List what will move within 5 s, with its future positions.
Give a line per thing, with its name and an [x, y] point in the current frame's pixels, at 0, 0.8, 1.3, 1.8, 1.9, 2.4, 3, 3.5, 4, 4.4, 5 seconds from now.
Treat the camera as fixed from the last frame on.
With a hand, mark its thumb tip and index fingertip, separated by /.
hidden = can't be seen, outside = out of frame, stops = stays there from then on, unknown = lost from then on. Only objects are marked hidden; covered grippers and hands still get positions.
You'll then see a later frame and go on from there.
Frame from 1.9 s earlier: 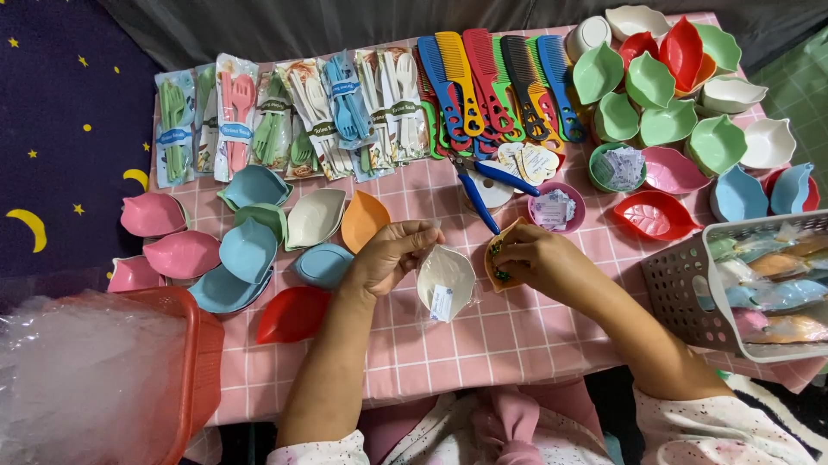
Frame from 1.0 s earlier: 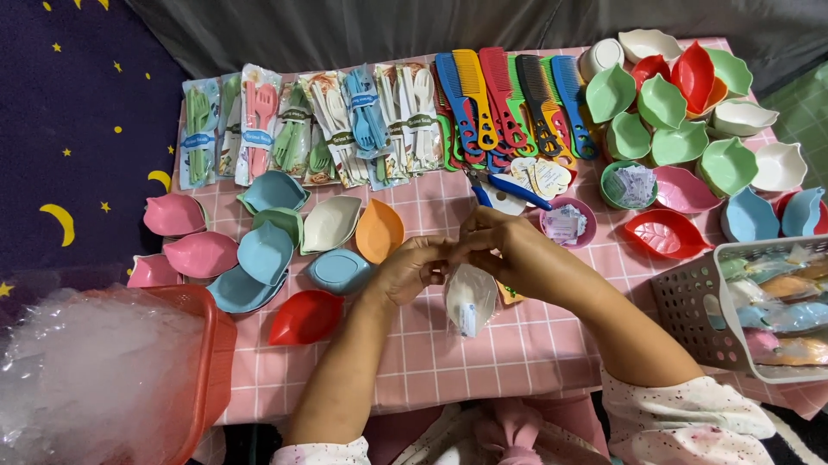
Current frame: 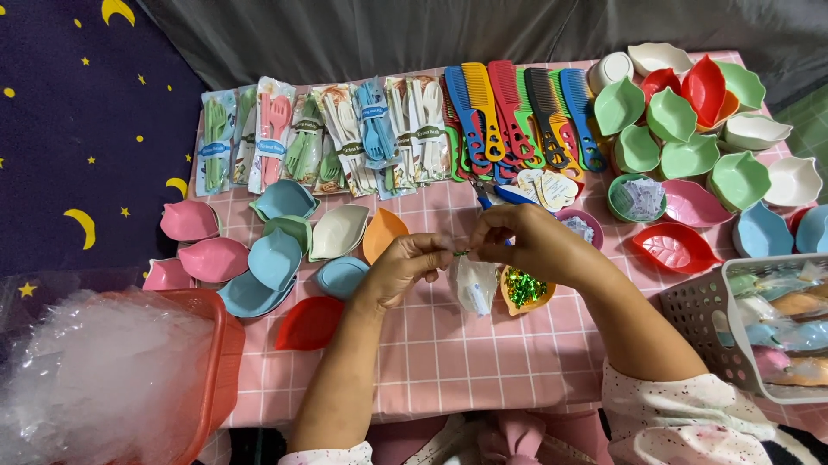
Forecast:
white leaf dish in clear bag: [476, 284] [464, 279] [459, 280] [459, 287] [459, 288] [451, 285] [433, 256] [433, 253] [457, 275] [449, 297] [456, 283]
green metallic twist tie: [461, 253] [445, 238] [443, 237] hidden hidden hidden [444, 229] hidden hidden hidden hidden
left hand: [453, 254]/[459, 247] [440, 244]/[445, 234] [440, 242]/[437, 226] [446, 246]/[439, 232] [449, 249]/[443, 235] [438, 245]/[426, 225] [448, 243]/[437, 235] [449, 244]/[445, 227] [463, 250]/[462, 247] stops
right hand: [471, 257]/[478, 253] [448, 241]/[450, 238] [449, 235]/[447, 236] [451, 250]/[451, 249] [451, 251]/[455, 252] [453, 244]/[455, 250] [452, 230]/[466, 240] [452, 232]/[459, 237] [456, 242]/[449, 234] [462, 243]/[455, 239] [469, 238]/[462, 237]

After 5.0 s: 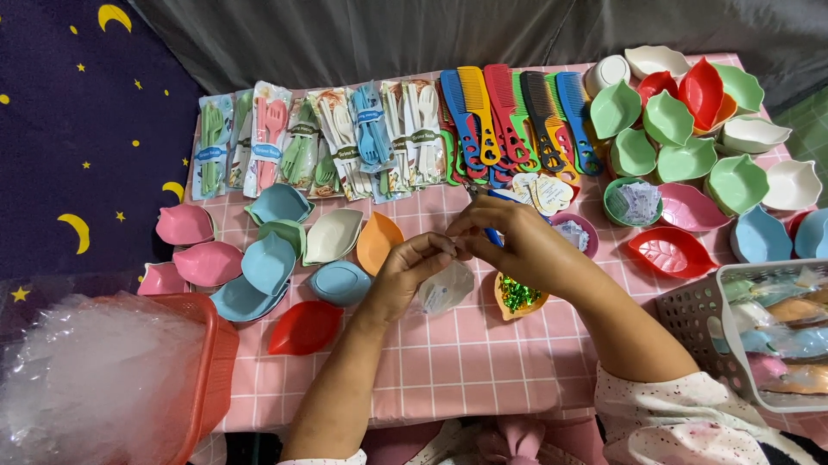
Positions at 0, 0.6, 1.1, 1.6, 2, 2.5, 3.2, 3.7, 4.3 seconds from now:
white leaf dish in clear bag: [446, 287] [462, 276] [459, 286] [445, 286] [443, 281] [437, 272] [434, 282] [429, 271] [437, 268]
left hand: [457, 256]/[459, 248] [434, 239]/[439, 236] [431, 235]/[438, 233] [428, 233]/[438, 231] [427, 230]/[434, 227] [422, 229]/[421, 226] [441, 246]/[437, 227] [410, 224]/[414, 221] [419, 230]/[419, 224]
right hand: [459, 241]/[452, 240] [445, 249]/[445, 242] [435, 249]/[446, 244] [435, 245]/[443, 238] [434, 243]/[441, 241] [436, 235]/[434, 230] stops

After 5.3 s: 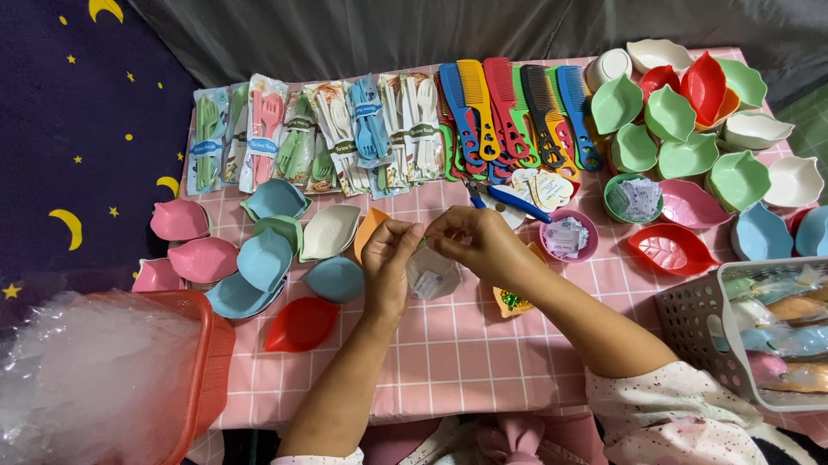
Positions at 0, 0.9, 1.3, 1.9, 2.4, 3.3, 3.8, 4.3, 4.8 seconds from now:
white leaf dish in clear bag: [432, 273] [432, 275] [431, 277] [430, 275] [443, 266] [431, 255] [429, 248] stops
green metallic twist tie: [424, 240] hidden hidden hidden hidden [420, 228] [411, 230] hidden hidden
left hand: [421, 225]/[419, 233] [420, 230]/[422, 233] [420, 231]/[423, 233] [425, 233]/[410, 222] [441, 240]/[438, 234] [413, 225]/[413, 222] [399, 222]/[409, 222] [411, 225]/[415, 225] [412, 226]/[416, 231]
right hand: [429, 245]/[426, 243] [417, 246]/[407, 245] [416, 250]/[408, 258] [427, 230]/[422, 229] [432, 221]/[427, 226] [425, 237]/[426, 220] [409, 245]/[422, 229] [414, 236]/[421, 232] [419, 233]/[425, 236]

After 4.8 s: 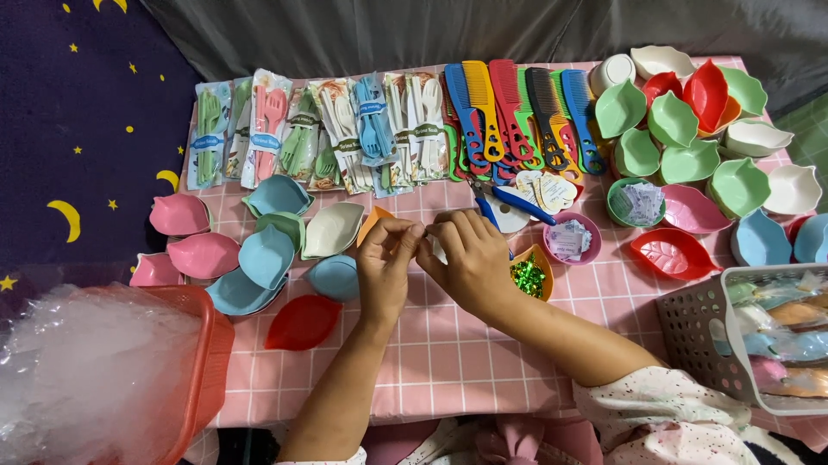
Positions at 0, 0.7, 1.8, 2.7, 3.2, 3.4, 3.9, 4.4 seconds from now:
white leaf dish in clear bag: [439, 247] [461, 274] [414, 249] [415, 251] [421, 256] [431, 270] [432, 274] [431, 264]
left hand: [419, 224]/[422, 229] [425, 226]/[427, 226] [435, 236]/[428, 228] [434, 237]/[428, 225] [440, 241]/[436, 227] [427, 239]/[437, 233] [436, 243]/[441, 235] [434, 239]/[438, 228]
right hand: [425, 232]/[432, 234] [432, 224]/[426, 219] [434, 231]/[425, 225] [436, 230]/[429, 225] [438, 228]/[429, 226] [442, 229]/[435, 227] [441, 231]/[433, 226] [449, 231]/[445, 231]

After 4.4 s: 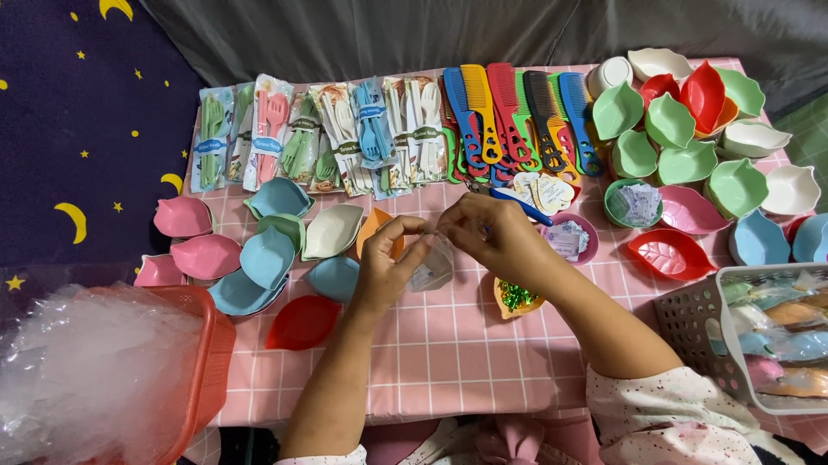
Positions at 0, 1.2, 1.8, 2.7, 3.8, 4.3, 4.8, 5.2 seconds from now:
white leaf dish in clear bag: [428, 265] [443, 243] [440, 246] [430, 293] hidden hidden hidden outside
left hand: [431, 240]/[435, 229] [418, 228]/[421, 226] [413, 227]/[415, 223] [415, 230]/[422, 221] [385, 214]/[390, 209] [371, 218]/[377, 213] [382, 222]/[387, 217] [382, 222]/[387, 217]
right hand: [445, 232]/[441, 232] [423, 230]/[437, 228] [427, 233]/[440, 234] [420, 252]/[425, 240] unknown

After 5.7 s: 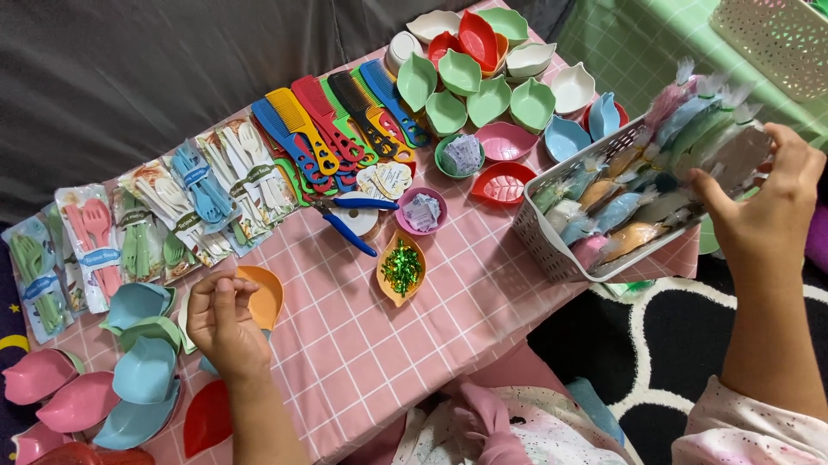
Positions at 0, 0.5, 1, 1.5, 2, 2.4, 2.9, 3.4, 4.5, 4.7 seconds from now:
white leaf dish in clear bag: [734, 158] [696, 165] hidden hidden hidden hidden hidden hidden hidden hidden
empty clear plastic bag: hidden hidden hidden hidden outside outside [313, 364] hidden hidden hidden
green leaf-shaped dish: [459, 72] [459, 72] [459, 72] [459, 72] [459, 72] [459, 72] [459, 72] [448, 59] [297, 172] [296, 211]
left hand: [222, 282]/[227, 275] [202, 298]/[208, 287] [142, 421]/[115, 402] outside outside unknown

